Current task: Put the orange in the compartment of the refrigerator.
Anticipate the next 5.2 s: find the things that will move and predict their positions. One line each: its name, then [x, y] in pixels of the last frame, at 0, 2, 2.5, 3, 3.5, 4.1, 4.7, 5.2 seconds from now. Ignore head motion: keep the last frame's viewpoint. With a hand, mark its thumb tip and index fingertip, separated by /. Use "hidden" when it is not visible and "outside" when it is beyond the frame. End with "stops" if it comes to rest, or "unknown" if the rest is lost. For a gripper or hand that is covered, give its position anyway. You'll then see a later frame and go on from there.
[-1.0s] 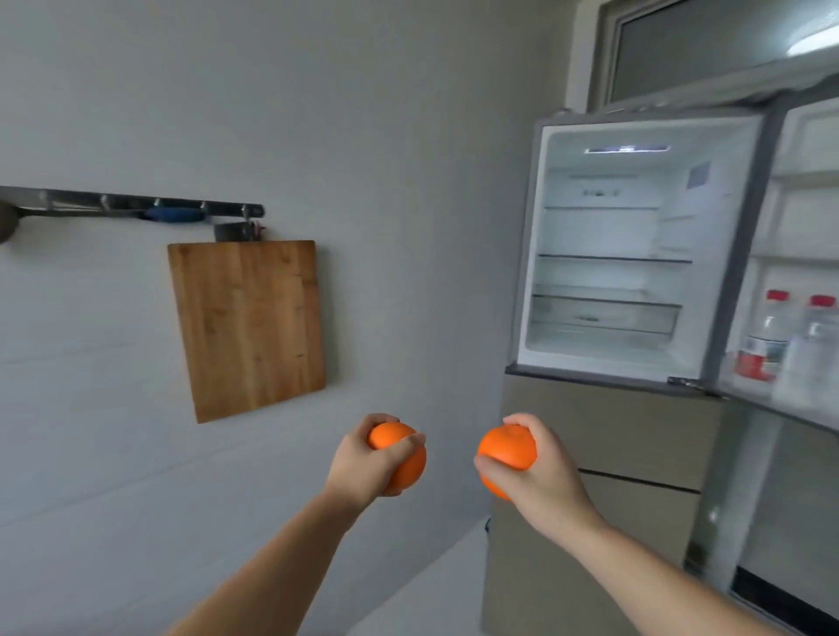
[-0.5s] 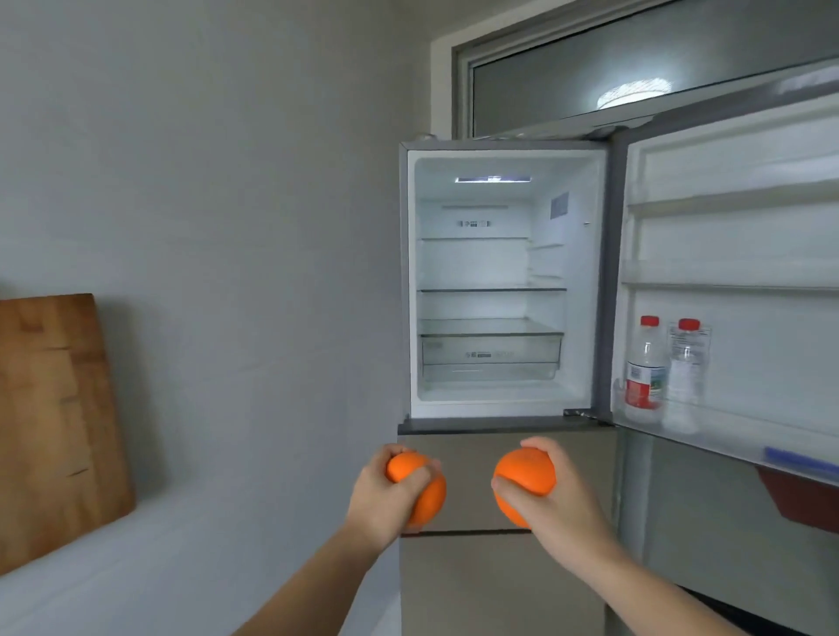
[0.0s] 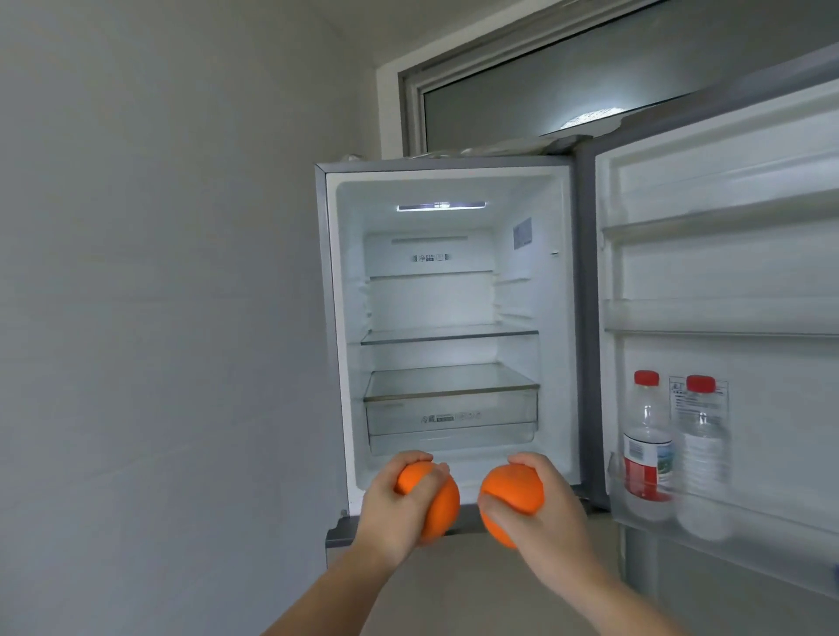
round orange: [427, 500] hidden hidden [390, 363] [390, 363] [390, 363] hidden hidden
round orange: [513, 502] hidden hidden [420, 357] [420, 357] [420, 357] hidden hidden

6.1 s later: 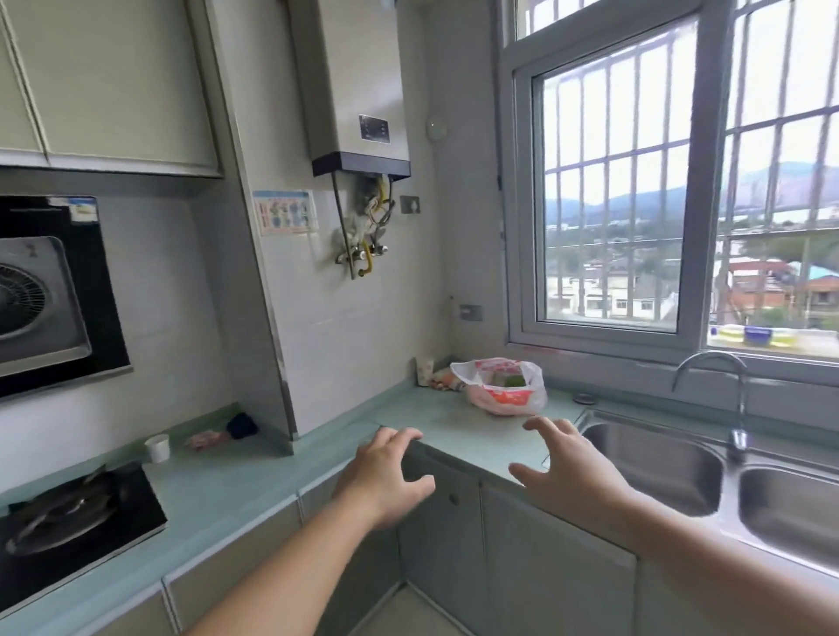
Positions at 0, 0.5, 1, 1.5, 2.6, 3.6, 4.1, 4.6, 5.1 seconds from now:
round orange: hidden hidden hidden hidden hidden [494, 370] [489, 355] [511, 342] [586, 359]
small flattish orange: hidden hidden [530, 393] [530, 393] [529, 396] [524, 404] [529, 363] [562, 362] [625, 400]
left hand: [432, 471]/[423, 429] [441, 405]/[438, 384] [463, 376]/[461, 363] [483, 370]/[483, 365] [481, 384]/[481, 387] [499, 365]/[492, 362] [495, 360]/[494, 348] [517, 335]/[519, 332] [590, 353]/[604, 347]
right hand: [507, 462]/[520, 420] [479, 396]/[491, 374] [492, 368]/[503, 357] [504, 366]/[506, 365] [520, 386]/[519, 385] [513, 393]/[519, 389] [510, 358]/[521, 350] [534, 345]/[554, 344] [579, 374]/[610, 373]

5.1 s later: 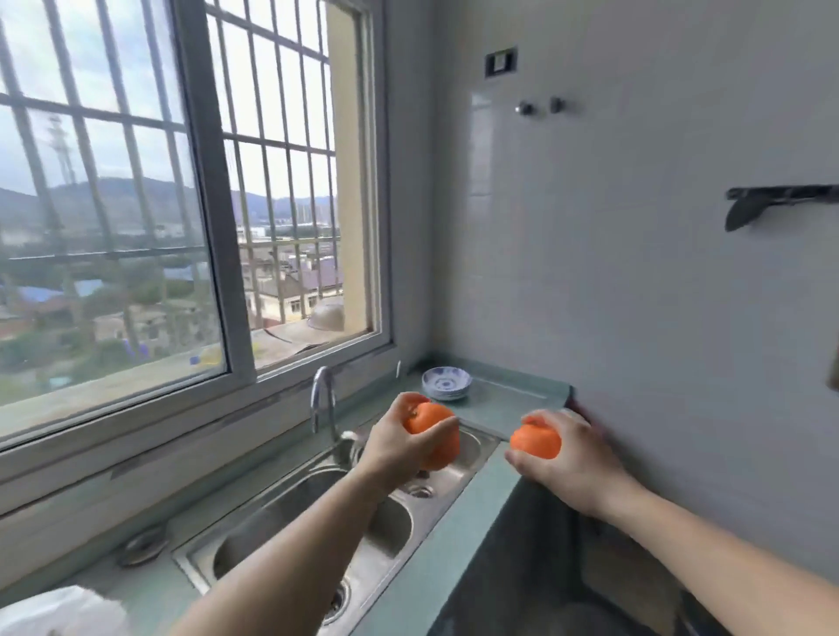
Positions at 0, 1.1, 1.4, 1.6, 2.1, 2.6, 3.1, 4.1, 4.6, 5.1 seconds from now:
round orange: [433, 435] outside outside outside hidden hidden hidden hidden hidden hidden
small flattish orange: [536, 442] outside hidden hidden hidden hidden hidden hidden hidden hidden
left hand: [457, 420]/[434, 403] outside outside outside unknown
right hand: [501, 453]/[517, 424] outside unknown

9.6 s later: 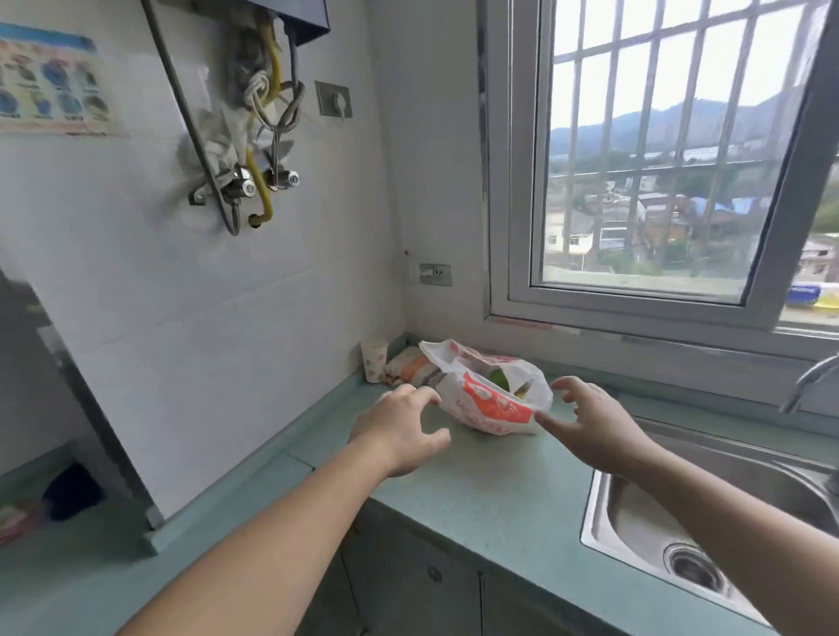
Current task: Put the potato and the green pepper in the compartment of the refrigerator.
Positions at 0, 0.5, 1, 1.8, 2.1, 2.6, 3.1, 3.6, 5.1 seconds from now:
yellow potato: hidden hidden hidden [492, 408] [494, 416] [472, 385] [472, 344] [465, 315] hidden
green bell pepper: [498, 380] [498, 380] [498, 380] [498, 380] [500, 378] [501, 374] [513, 347] [539, 325] hidden
left hand: [450, 428]/[442, 399] [452, 349]/[454, 336] [470, 352]/[478, 357] [490, 408]/[501, 396] [491, 422]/[505, 409] [472, 392]/[484, 377] [484, 345]/[479, 339] [477, 309]/[475, 311] unknown
right hand: [533, 412]/[548, 386] [516, 341]/[523, 330] [517, 360]/[509, 352] [502, 377]/[496, 374] [504, 378]/[502, 366] [487, 374]/[496, 371] [494, 333]/[509, 336] [532, 292]/[537, 310] unknown

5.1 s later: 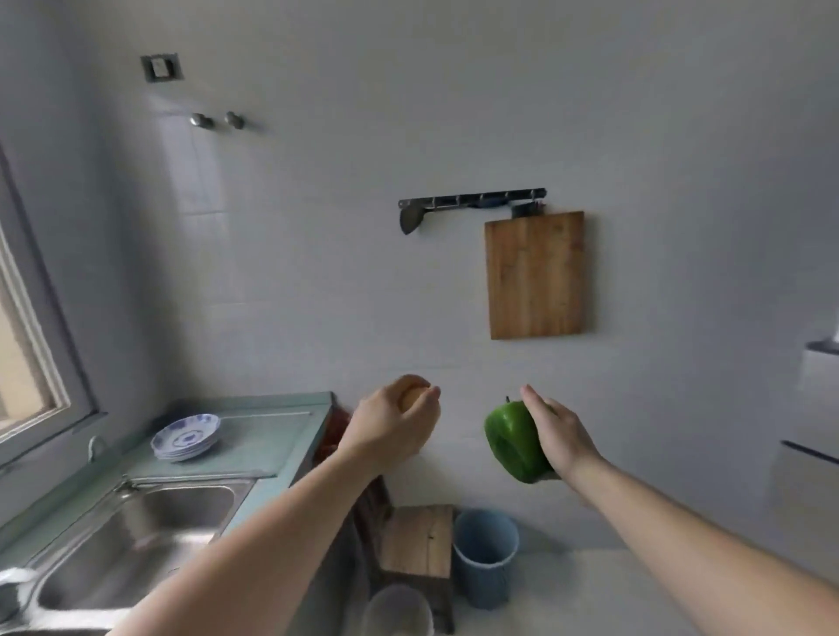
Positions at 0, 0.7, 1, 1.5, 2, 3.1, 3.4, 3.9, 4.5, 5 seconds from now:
yellow potato: [414, 399] [618, 336] [728, 318] outside outside outside outside outside outside hidden
green bell pepper: [519, 441] [723, 372] [835, 356] outside outside outside outside stops
left hand: [437, 389]/[438, 393] [631, 324]/[638, 330] [744, 306]/[750, 307] outside outside outside outside outside outside outside
right hand: [521, 385]/[512, 405] [740, 332]/[732, 352] outside outside outside outside outside outside outside outside

